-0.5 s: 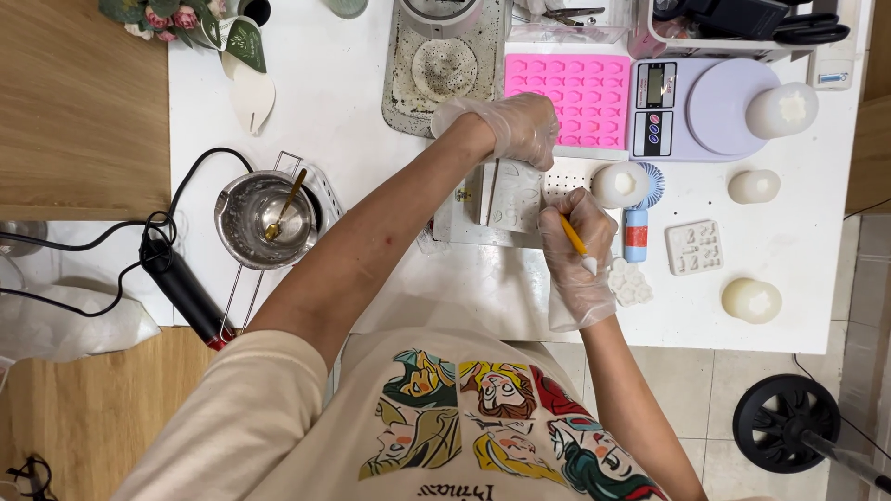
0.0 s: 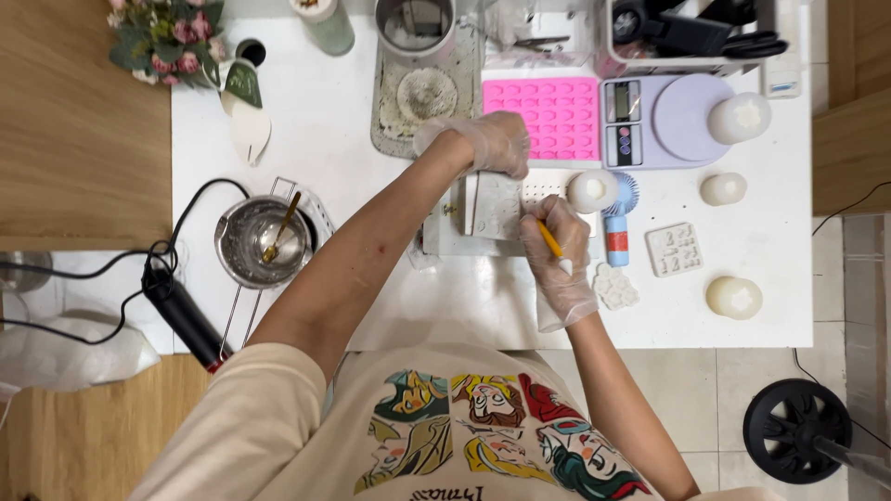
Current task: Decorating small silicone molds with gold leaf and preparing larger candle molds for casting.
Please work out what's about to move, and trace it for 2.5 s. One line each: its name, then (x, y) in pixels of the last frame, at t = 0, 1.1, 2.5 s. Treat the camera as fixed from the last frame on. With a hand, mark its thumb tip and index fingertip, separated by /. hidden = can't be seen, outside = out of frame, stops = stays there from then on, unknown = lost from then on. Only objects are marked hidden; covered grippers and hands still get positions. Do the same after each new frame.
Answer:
yellow-orange needle tool: (550, 239) (636, 258) (633, 295)
gold-handled craft knife: hidden (359, 280) (582, 270)
left hand: (515, 177)/(508, 170) (383, 209)/(387, 202) (489, 283)/(461, 199)
right hand: (528, 219)/(537, 226) (642, 268)/(655, 267) (541, 251)/(549, 245)

